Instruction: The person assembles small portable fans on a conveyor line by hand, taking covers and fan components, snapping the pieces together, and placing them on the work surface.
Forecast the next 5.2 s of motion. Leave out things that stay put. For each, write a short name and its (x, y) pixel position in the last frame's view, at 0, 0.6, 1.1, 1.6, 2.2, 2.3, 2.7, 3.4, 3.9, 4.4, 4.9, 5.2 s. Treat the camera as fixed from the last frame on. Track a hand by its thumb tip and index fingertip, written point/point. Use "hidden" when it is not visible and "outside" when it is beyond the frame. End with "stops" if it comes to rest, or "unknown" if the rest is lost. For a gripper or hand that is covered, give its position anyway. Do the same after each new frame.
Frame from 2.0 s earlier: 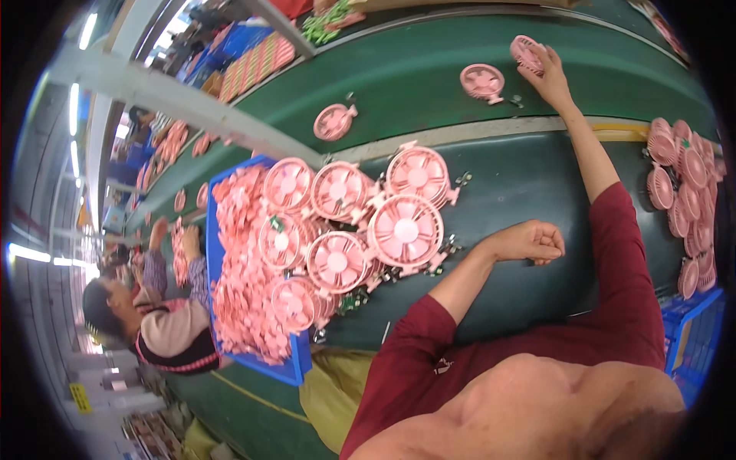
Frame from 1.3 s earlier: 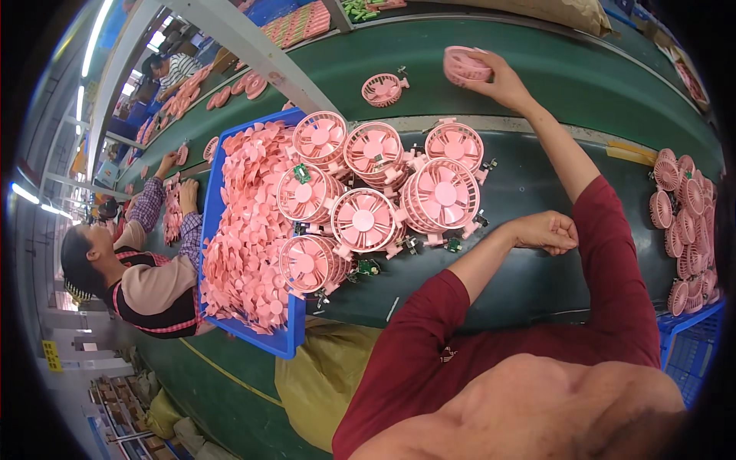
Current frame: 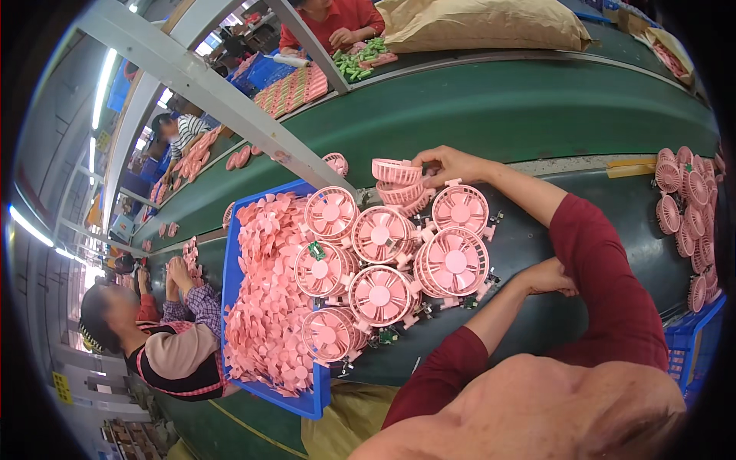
pink fan housing with blades: (396, 171) (402, 183) (398, 189) stops
pink fan housing with blades: (399, 191) (415, 194) stops
left hand: (572, 288)/(578, 281) (573, 289)/(582, 275) (579, 287)/(584, 283) (571, 294)/(574, 291) (566, 298)/(570, 291) (566, 298)/(570, 291) (566, 299)/(570, 291) (566, 297)/(571, 291) (565, 296)/(569, 289) (558, 302)/(565, 292) stops
right hand: (425, 185)/(412, 176) (426, 182)/(404, 170) (458, 155)/(447, 148) (490, 157)/(485, 151) (481, 163)/(482, 159) (481, 165)/(483, 162) stops

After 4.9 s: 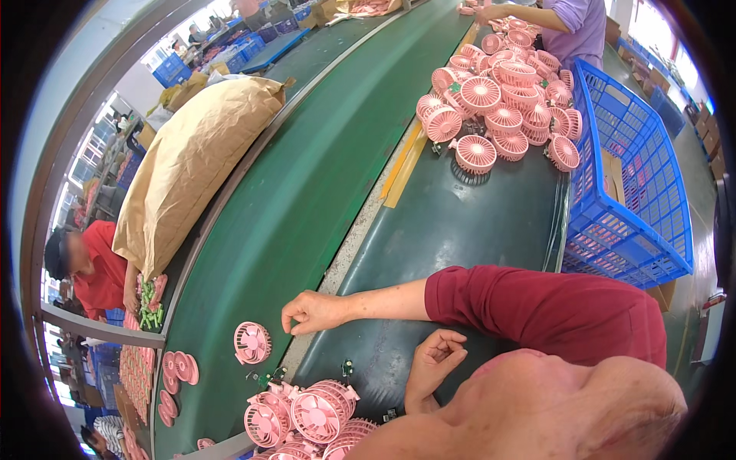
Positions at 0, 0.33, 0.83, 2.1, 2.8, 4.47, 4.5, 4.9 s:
left hand: (462, 354)/(461, 339) (461, 355)/(459, 340) (464, 352)/(462, 338) (465, 337)/(461, 327) (457, 346)/(456, 333) stops

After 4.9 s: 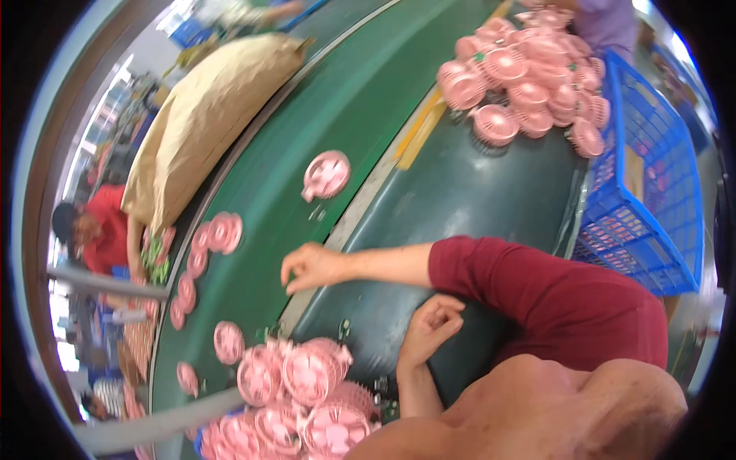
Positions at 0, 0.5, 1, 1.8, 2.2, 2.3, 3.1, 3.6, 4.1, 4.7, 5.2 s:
pink fan housing with blades: (327, 175) (311, 184) (307, 194) (238, 297) (335, 295) (345, 305) stops
pink fan housing with blades: (229, 342) (229, 342) (229, 342) (241, 321) (334, 321) hidden hidden hidden hidden hidden hidden
round pink fan grille cover: (187, 269) (187, 269) (187, 269) (187, 269) (187, 269) (187, 269) (252, 181) (283, 161) (331, 191) (369, 235) (369, 235)
round pink fan grille cover: (221, 231) (221, 231) (221, 231) (221, 231) (221, 231) (221, 231) hidden hidden (347, 179) (420, 191) (420, 191)
round pink fan grille cover: (217, 261) (217, 261) (217, 261) (217, 261) (217, 261) (217, 261) (285, 154) (318, 145) (356, 182) (419, 245) (419, 245)
round pink fan grille cover: (188, 280) (188, 280) (188, 280) (188, 280) (188, 280) (188, 280) (188, 280) (188, 280) (188, 280) (188, 280) (244, 204)
round pink fan grille cover: (184, 291) (184, 291) (184, 291) (184, 291) (184, 291) (184, 291) (184, 291) (184, 291) (184, 291) (184, 291) (237, 210)
round pink fan grille cover: hidden hidden hidden hidden hidden hidden (185, 279) (185, 279) (185, 279) (185, 279) (227, 226)
left hand: (456, 321)/(455, 307) (463, 307)/(463, 296) (465, 299)/(464, 289) (469, 302)/(469, 295) (470, 306)/(469, 301) (469, 308)/(468, 302) (469, 299)/(469, 295) stops
right hand: (290, 295)/(287, 286) (311, 182)/(298, 155) (312, 200)/(300, 177) (263, 305)/(234, 289) (368, 302)/(321, 297) (357, 292)/(311, 291) (268, 184)/(255, 168) (312, 151)/(289, 154) (346, 176)/(335, 182) (259, 210)/(244, 194) (254, 196)/(255, 178)

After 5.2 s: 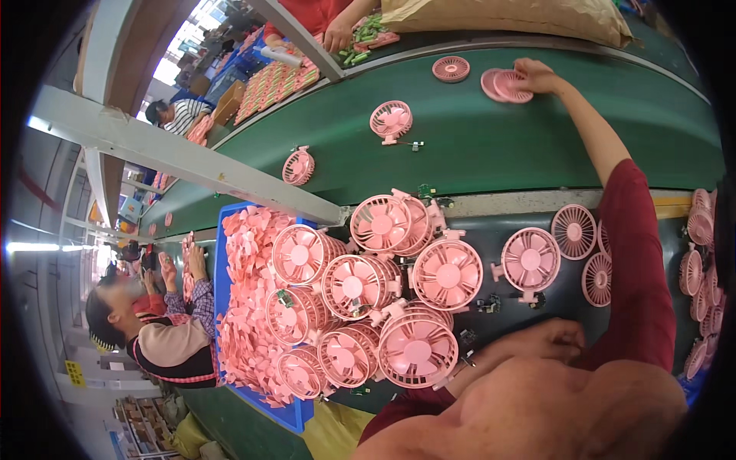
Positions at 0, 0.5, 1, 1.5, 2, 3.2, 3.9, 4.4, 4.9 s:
round pink fan grille cover: (514, 86) (591, 289) stops
round pink fan grille cover: (506, 84) (654, 290) stops
round pink fan grille cover: (492, 85) (515, 97) (515, 97) (515, 97) (515, 97) (640, 220) (588, 263) hidden hidden
round pink fan grille cover: (451, 69) (451, 69) (481, 72) (573, 136) (561, 176) hidden (580, 221) (611, 237) (643, 256)
left hand: (575, 354)/(577, 351) (575, 353)/(577, 351) (576, 356)/(578, 353) (576, 348)/(579, 348) (575, 344)/(578, 345) (573, 334)/(577, 334) (587, 323)/(591, 324) (595, 315)/(599, 318) (595, 318)/(598, 321)
right hand: (508, 88)/(517, 76) (527, 115)/(530, 109) (483, 89)/(481, 68) (584, 153)/(588, 142) (588, 194)/(590, 179) (621, 216)/(620, 187) (571, 220)/(568, 196) (635, 216)/(626, 186) (654, 245)/(638, 204)

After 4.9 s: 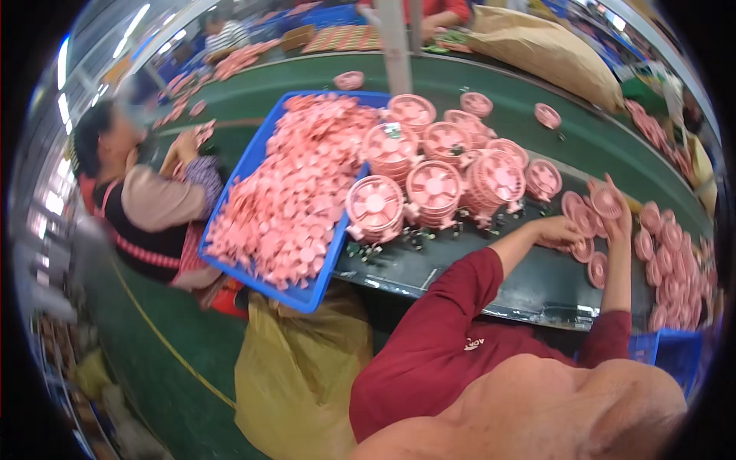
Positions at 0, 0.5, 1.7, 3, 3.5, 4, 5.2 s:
pink fan housing with blades: (547, 116) (547, 116) (575, 126) (610, 149) (619, 156) (634, 167) (688, 163)
pink fan housing with blades: (476, 105) (476, 105) (476, 105) (476, 105) (476, 105) (553, 135) (593, 182)
round pink fan grille cover: hidden hidden hidden (614, 219) (614, 219) (614, 219) (605, 180)
round pink fan grille cover: (606, 201) (572, 133) (588, 122) (630, 149) (636, 159) (637, 167) (689, 162)
left hand: (579, 238)/(580, 245) (570, 242)/(572, 247) (569, 229)/(572, 226) (549, 152)/(544, 138) (552, 149)/(548, 133) (560, 138)/(548, 125) (580, 157)/(593, 168)
right hand: (613, 192)/(601, 175) (562, 124)/(562, 119) (554, 133)/(555, 120) (561, 167)/(562, 141) (560, 162)/(557, 140) (589, 153)/(600, 149) (591, 191)/(604, 179)

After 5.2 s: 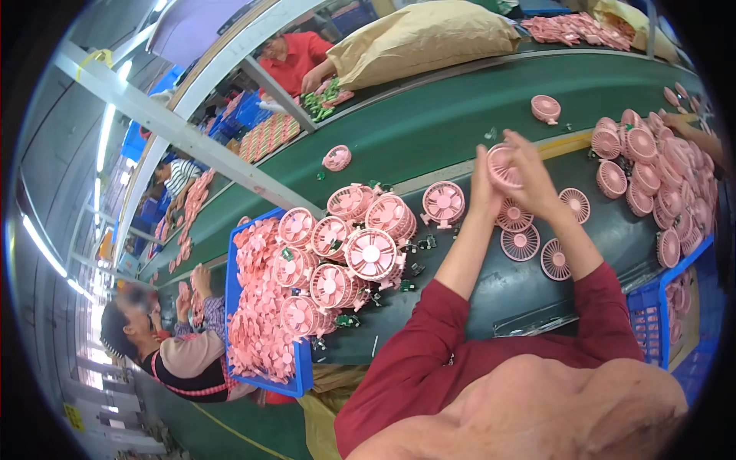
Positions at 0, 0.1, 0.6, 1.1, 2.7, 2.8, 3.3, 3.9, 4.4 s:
pink fan housing with blades: (443, 201) (443, 201) (443, 201) (443, 201) (474, 190) (472, 188) (466, 182) (487, 141) (514, 125)
pink fan housing with blades: hidden hidden hidden hidden (439, 207) (439, 207) (439, 207) (439, 207) (455, 205)
pink fan housing with blades: (501, 169) (497, 184) (467, 197) (456, 192) (524, 121) stops
round pink fan grille cover: (514, 213) (514, 213) (514, 213) (514, 213) (484, 174) (481, 176) (472, 180) (489, 137) (514, 125)
round pink fan grille cover: (506, 166) (501, 182) (472, 195) (460, 190) (525, 118) stops
left hand: (477, 149)/(502, 146) (470, 161)/(501, 157) (445, 192)/(453, 187) (446, 186)/(448, 185) (441, 170)/(465, 162) (445, 170)/(471, 163) (449, 178)/(451, 177) (470, 180)/(458, 164) (455, 193)/(453, 189)
right hand: (502, 182)/(509, 160) (494, 207)/(497, 174) (466, 214)/(462, 179) (463, 195)/(454, 177) (485, 176)/(486, 156) (484, 180)/(481, 150) (463, 197)/(466, 164) (490, 133)/(490, 118) (507, 217)/(493, 183)

